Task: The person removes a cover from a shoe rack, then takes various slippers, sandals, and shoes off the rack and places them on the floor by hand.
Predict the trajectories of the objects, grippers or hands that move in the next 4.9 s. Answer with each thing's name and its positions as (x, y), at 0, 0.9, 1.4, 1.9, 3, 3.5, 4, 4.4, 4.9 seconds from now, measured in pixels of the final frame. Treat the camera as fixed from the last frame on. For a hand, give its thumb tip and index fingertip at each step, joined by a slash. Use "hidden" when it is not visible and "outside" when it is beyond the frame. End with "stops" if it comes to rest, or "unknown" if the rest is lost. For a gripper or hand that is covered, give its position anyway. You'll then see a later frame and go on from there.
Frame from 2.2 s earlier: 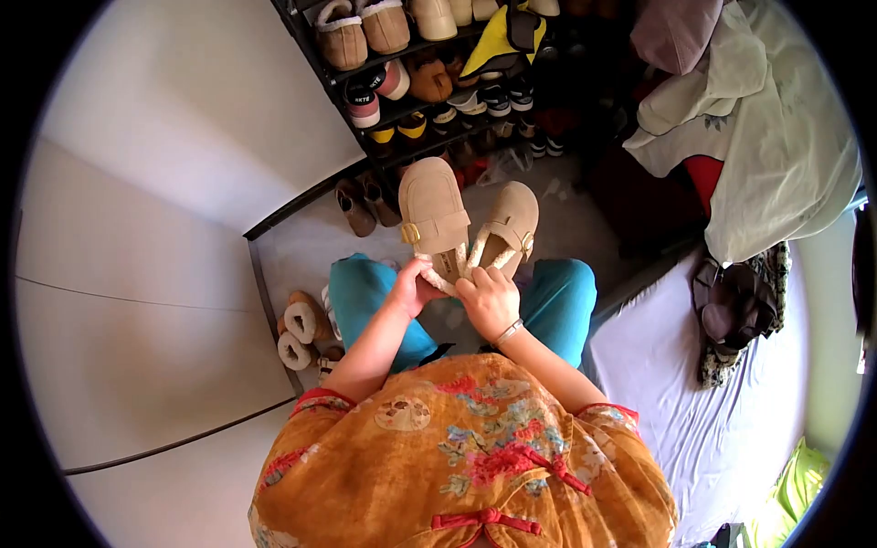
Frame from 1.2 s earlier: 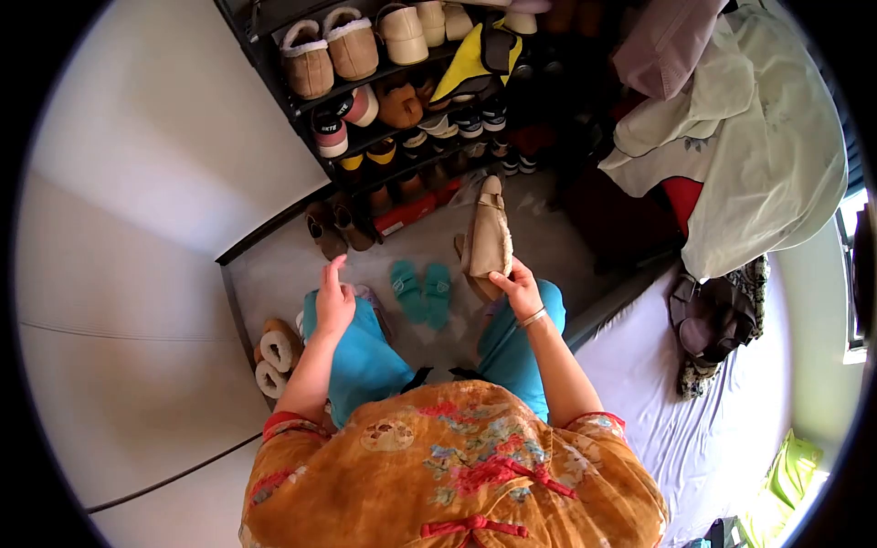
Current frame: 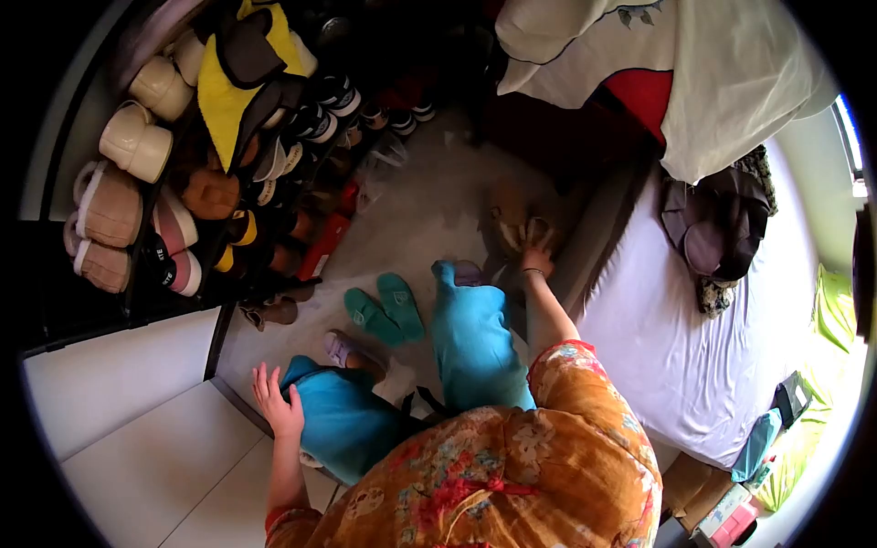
beige fur-lined buckle slipper: (510, 216) (490, 218) stops
left hand: (291, 388)/(277, 371) (326, 388)/(330, 393) (322, 484)/(324, 433) (293, 374)/(281, 362) (330, 335)/(326, 324) (335, 329)/(332, 319) (337, 328)/(335, 319) (341, 327)/(339, 317) (349, 322)/(346, 313)
right hand: (527, 244)/(526, 241) (400, 351)/(398, 342) (357, 391)/(342, 345) (271, 422)/(260, 320) unknown

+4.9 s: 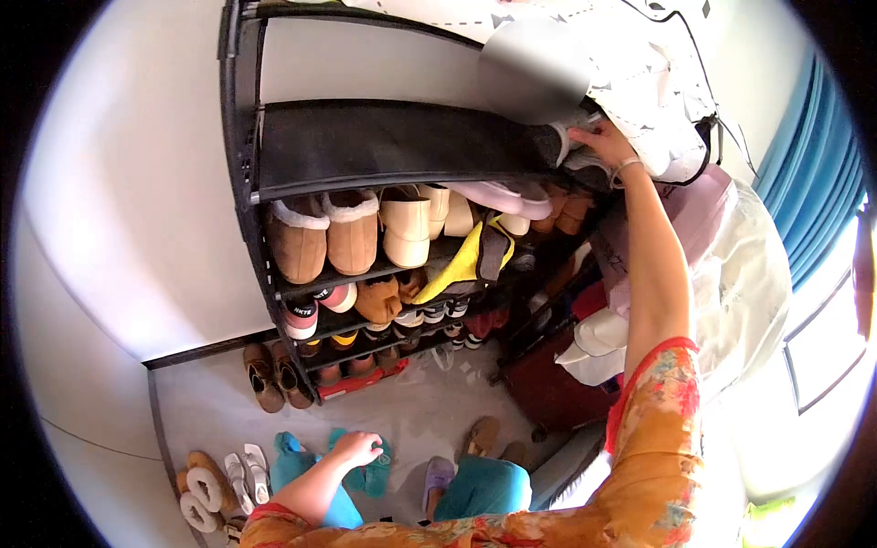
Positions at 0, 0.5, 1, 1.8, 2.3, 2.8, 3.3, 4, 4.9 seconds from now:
grey lace-up sneaker: (548, 137) (518, 282) (383, 423) (355, 476) (364, 477) (376, 470) (375, 469) (376, 494) outside
grey lace-up sneaker: (589, 162) (624, 321) (461, 457) (437, 500) (427, 507) (428, 516) (436, 515) (421, 515) outside
left hand: (381, 451)/(378, 443) (372, 452)/(370, 448) (410, 507)/(385, 497) (367, 519)/(371, 518) (401, 539)/(394, 515) (386, 532)/(391, 524) (383, 537)/(389, 532) (416, 541)/(426, 525) outside
right hand: (567, 135)/(581, 127) (555, 422)/(577, 408) (442, 526)/(437, 525) outside/(396, 540) (396, 531)/(391, 525) (421, 539)/(403, 532) (425, 547)/(415, 544) outside (396, 534)/(387, 535)

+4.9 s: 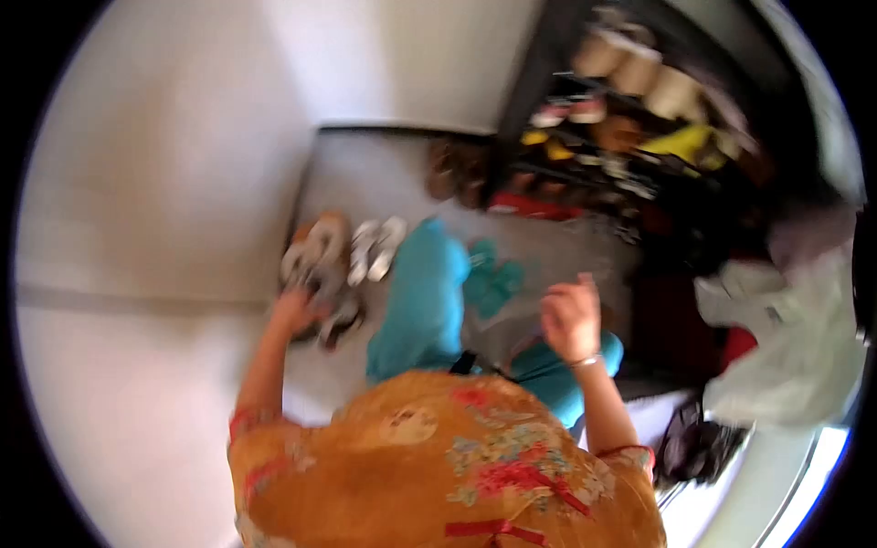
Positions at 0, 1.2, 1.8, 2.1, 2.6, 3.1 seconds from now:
grey lace-up sneaker: (304, 290) (350, 314) stops
grey lace-up sneaker: (337, 310) (369, 351) hidden hidden hidden hidden
left hand: (328, 311)/(311, 301) (371, 235)/(368, 223) (467, 232)/(477, 221) (477, 235)/(483, 230) (487, 248)/(494, 241) (463, 230)/(468, 223)
right hand: (551, 310)/(550, 302) (519, 343)/(518, 336) (509, 312)/(509, 309) (513, 281)/(514, 274) (611, 293)/(622, 271) (680, 156)/(701, 168)

